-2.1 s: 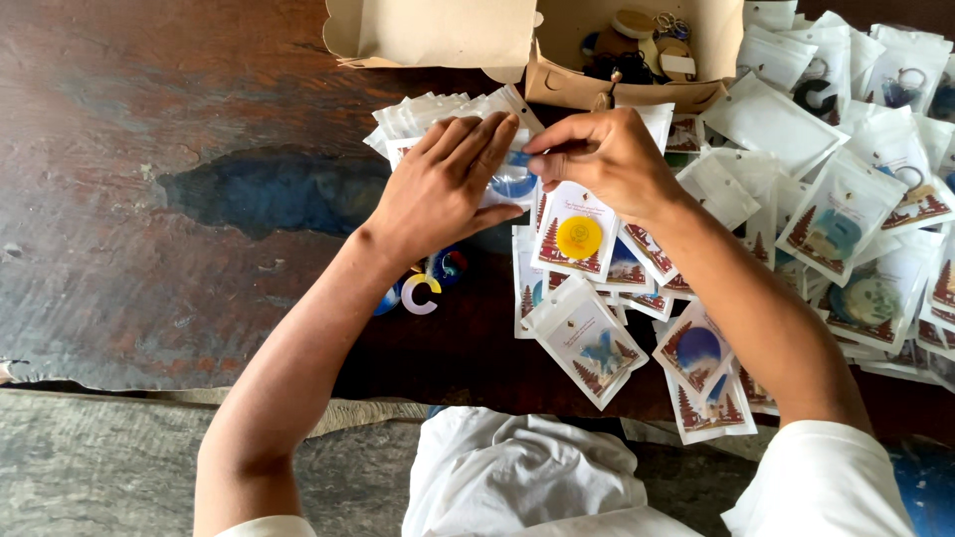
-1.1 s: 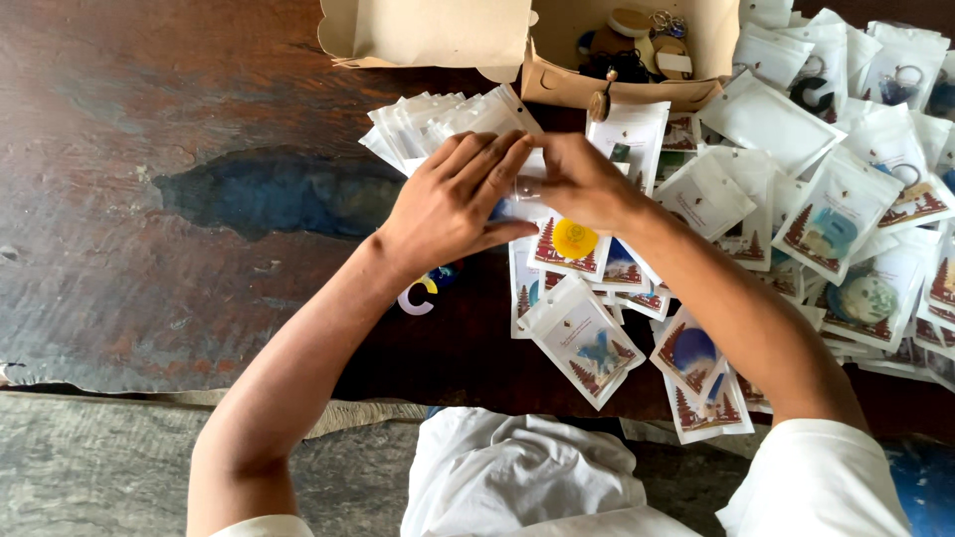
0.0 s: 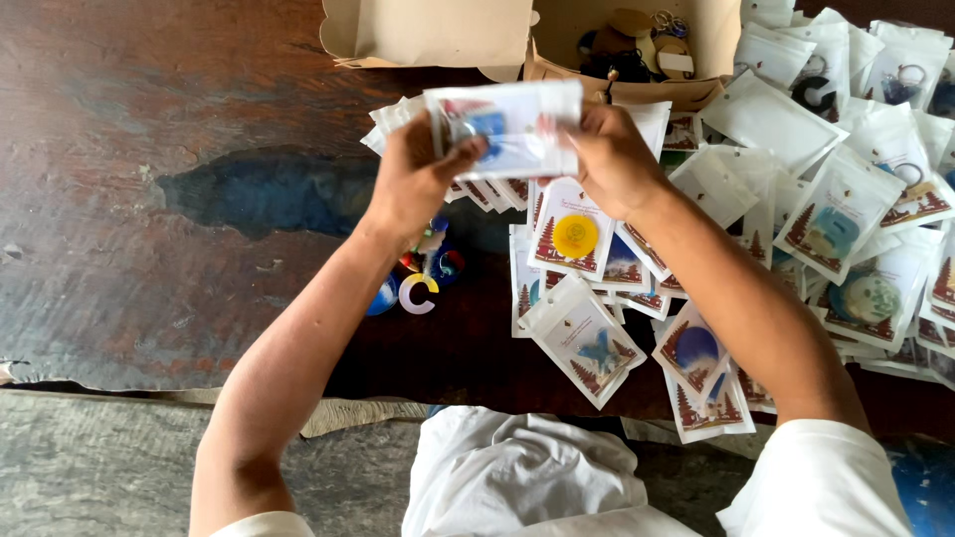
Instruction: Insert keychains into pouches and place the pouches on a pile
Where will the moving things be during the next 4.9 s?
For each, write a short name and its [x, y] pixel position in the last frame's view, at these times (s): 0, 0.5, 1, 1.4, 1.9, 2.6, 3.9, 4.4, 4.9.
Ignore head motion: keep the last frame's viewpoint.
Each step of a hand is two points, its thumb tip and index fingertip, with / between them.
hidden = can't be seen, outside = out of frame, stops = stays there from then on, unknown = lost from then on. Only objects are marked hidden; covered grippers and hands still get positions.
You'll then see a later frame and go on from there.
white pouch with printed card: [503, 130] [492, 196] [502, 205] [642, 180] [629, 173] stops
blue letter D keychain: [480, 131] [484, 217] [502, 232] [643, 208] [635, 194] stops
white pouch with printed card: hidden hidden hidden hidden [491, 152] [477, 158] [507, 133] [486, 159] [477, 168]
left hand: [488, 153]/[490, 140] [503, 161]/[498, 146] [501, 157]/[494, 159] [514, 205]/[513, 141] [504, 176]/[474, 154] [472, 150]/[422, 121] [470, 132]/[475, 122] [530, 210]/[497, 101] [528, 206]/[507, 112]
right hand: [538, 148]/[534, 143] [514, 151]/[528, 186] [539, 161]/[551, 188] [665, 136]/[677, 152] [636, 112]/[648, 91] [527, 156]/[532, 133] [503, 191]/[501, 159] [514, 159]/[525, 171] [510, 167]/[526, 184]

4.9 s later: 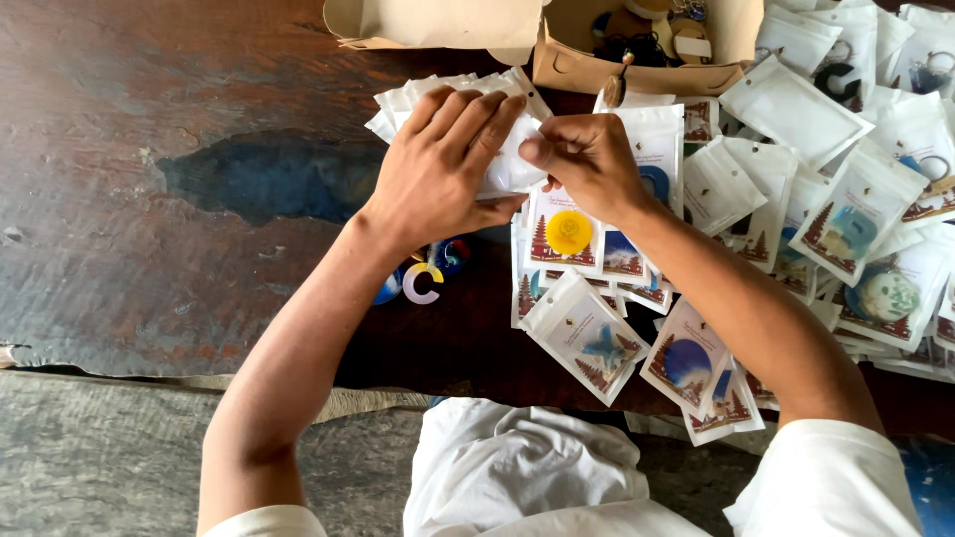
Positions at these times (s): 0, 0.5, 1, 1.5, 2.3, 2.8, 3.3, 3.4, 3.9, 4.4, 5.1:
white pouch with printed card: [485, 157] [477, 159] [378, 96] [408, 113] [463, 159] [499, 174] [520, 152] [521, 153] [526, 146] [511, 128] [507, 160]
dark green round keychain: [451, 256] [448, 257] [446, 257] [500, 182] [511, 159] [509, 156] [506, 153] [505, 157] [516, 152] [491, 130] [495, 183]
left hand: [536, 197]/[517, 98] [528, 200]/[527, 103] [449, 110]/[428, 22] [473, 144]/[463, 47] [515, 195]/[522, 101] [551, 226]/[548, 126] [495, 169]/[486, 119] [493, 169]/[488, 116] [495, 163]/[488, 102] [490, 143]/[479, 121] [516, 165]/[502, 170]
right hand: [519, 157]/[535, 175] [521, 157]/[524, 156] [462, 272]/[445, 230] [503, 192]/[483, 178] [524, 164]/[531, 155] [508, 192]/[496, 167] [547, 170]/[547, 158] [559, 175]/[543, 150] [551, 167]/[554, 162] [547, 138]/[547, 151] [544, 142]/[577, 166]

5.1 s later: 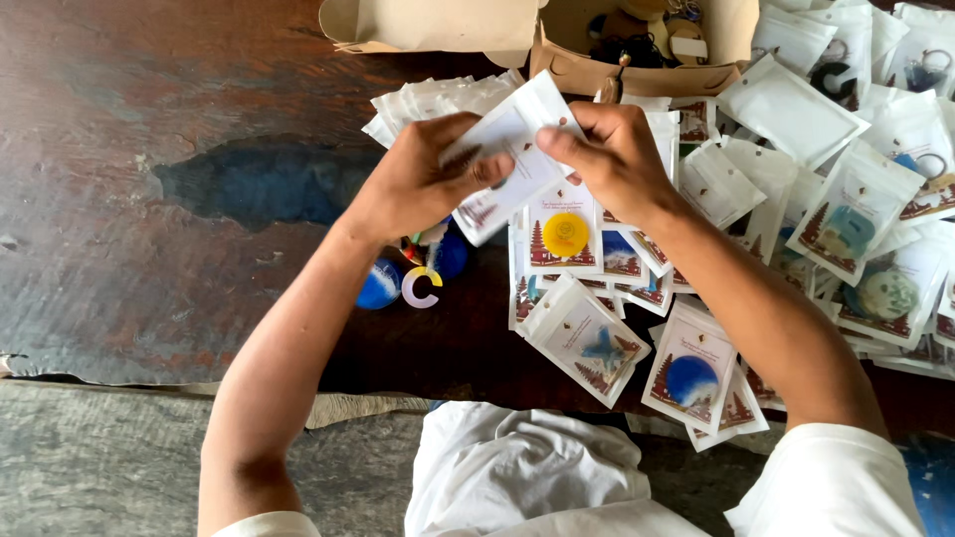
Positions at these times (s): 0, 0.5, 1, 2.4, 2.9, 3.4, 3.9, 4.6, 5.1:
white pouch with printed card: [507, 158] [504, 200] [545, 188] [577, 170] stops
dark green round keychain: [495, 182] [498, 218] [539, 209] hidden hidden hidden hidden [579, 174] [579, 174]
white pouch with printed card: hidden [503, 100] [503, 100] [469, 118] [487, 166] [501, 151] [501, 145] [439, 100] [443, 98]
left hand: [516, 162]/[502, 168] [507, 154]/[493, 170] [489, 139]/[490, 157] [438, 88]/[432, 75] [489, 135]/[503, 101] [550, 194]/[517, 90] [532, 171]/[520, 81] [475, 136]/[434, 37] [484, 134]/[435, 30]
right hand: [544, 140]/[577, 163] [530, 166]/[551, 198] [595, 150]/[623, 177] [520, 136]/[534, 114] [518, 164]/[510, 156] [516, 156]/[520, 158] [523, 147]/[528, 161] [600, 123]/[593, 108] [703, 469]/[725, 378]

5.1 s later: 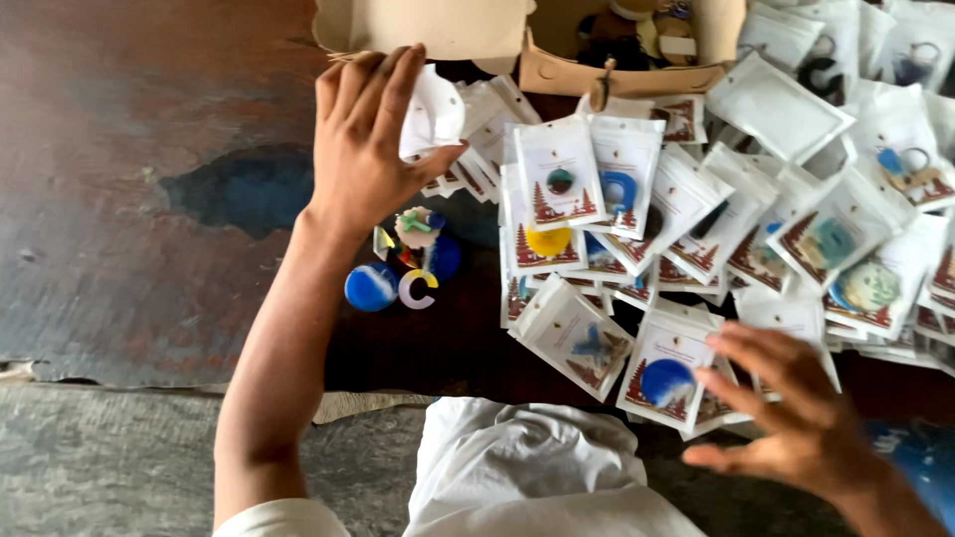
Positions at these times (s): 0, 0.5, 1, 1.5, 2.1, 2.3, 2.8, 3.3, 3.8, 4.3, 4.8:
white pouch with printed card: [427, 115] [455, 121] [439, 122] [423, 116] [381, 83] [373, 74] [382, 82] [485, 159] [510, 194] [499, 204] [533, 204]
green cross keychain: [415, 222] [415, 222] [415, 222] [415, 222] [415, 222] [415, 222] [431, 214] [556, 177] [536, 201] [542, 199] [547, 198]
pouch with blue letter X keychain: [571, 337] [571, 337] [571, 337] [593, 324] [639, 313] [618, 326] stops
pouch with round blue keychain: [668, 367] [672, 344] [686, 303] [718, 307] [718, 307] [718, 307] [718, 307] [718, 307] [718, 307] hidden hidden
pouch with blue and white keychain: [713, 409] [696, 389] [714, 348] [766, 346] [766, 346] [766, 346] [766, 346] hidden hidden hidden hidden
left hand: [468, 146]/[418, 49] [491, 143]/[451, 60] [479, 147]/[433, 64] [465, 143]/[413, 57] [425, 101]/[358, 27] [424, 94]/[356, 17] [432, 104]/[365, 22] [516, 185]/[489, 94] [559, 228]/[536, 145] [564, 242]/[548, 161] [562, 271]/[560, 157]
right hand: [685, 461]/[703, 376] [665, 423]/[658, 329] [656, 366]/[689, 309] [593, 413]/[561, 340] [607, 360]/[608, 339] [492, 268]/[483, 241] [439, 222]/[424, 213] [547, 187]/[551, 146] [544, 194]/[549, 185] [547, 222]/[550, 212] [548, 213]/[551, 214]

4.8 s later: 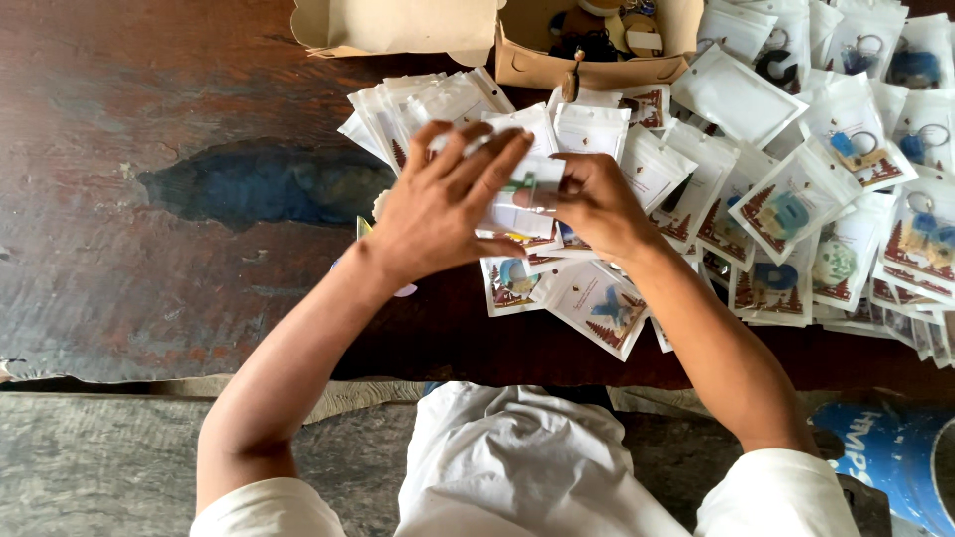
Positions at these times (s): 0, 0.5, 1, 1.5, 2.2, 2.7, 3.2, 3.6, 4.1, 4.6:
white pouch with printed card: [507, 191] [512, 183] [505, 191] [500, 195] [526, 177] [528, 182] [516, 171] [500, 240] [601, 197] [624, 167]
green cross keychain: [521, 185] [517, 193] [508, 195] [509, 204] [509, 184] [506, 183] [497, 193] [492, 263] [596, 216] [620, 185]
left hand: [538, 256]/[531, 143] [525, 230]/[512, 135] [523, 258]/[509, 138] [483, 210]/[506, 144] [491, 200]/[487, 123] [491, 173]/[498, 147] [473, 131]/[466, 153] [499, 192]/[480, 202] [411, 126]/[434, 132] [396, 129]/[381, 124]
right hand: [523, 201]/[526, 201] [540, 191]/[545, 191] [522, 191]/[534, 203] [533, 200]/[527, 192] [565, 200]/[539, 186] [528, 206]/[529, 189] [559, 162]/[553, 168] [524, 204]/[528, 212] [641, 147]/[645, 164] [490, 161]/[496, 138]

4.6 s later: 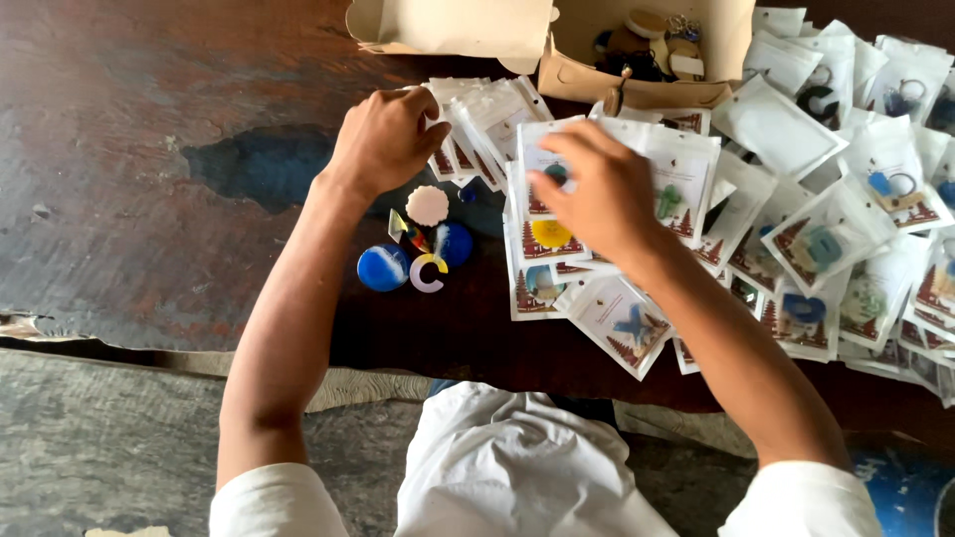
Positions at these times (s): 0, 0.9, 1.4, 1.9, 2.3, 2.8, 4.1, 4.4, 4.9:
white pouch with printed card: [455, 127] [480, 70] [509, 122] [541, 157] [493, 238] [538, 179] [436, 92] [445, 95] [500, 140]
pale pink scalloped keychain: [427, 206] [427, 206] [427, 206] hidden hidden hidden [426, 207] [448, 213] [559, 203]
left hand: [442, 126]/[428, 120] [488, 112]/[480, 119] [455, 75]/[461, 160] [537, 198]/[551, 151] [530, 220]/[483, 228] [561, 217]/[552, 130] [458, 132]/[437, 41] [470, 134]/[445, 45] [518, 186]/[515, 90]
right hand: [534, 166]/[542, 144] [481, 124]/[501, 121] [535, 162]/[543, 184] [529, 197]/[539, 200] [548, 212]/[538, 219] [559, 182]/[570, 192] [452, 199]/[418, 203] [467, 214]/[456, 208] [577, 215]/[567, 206]

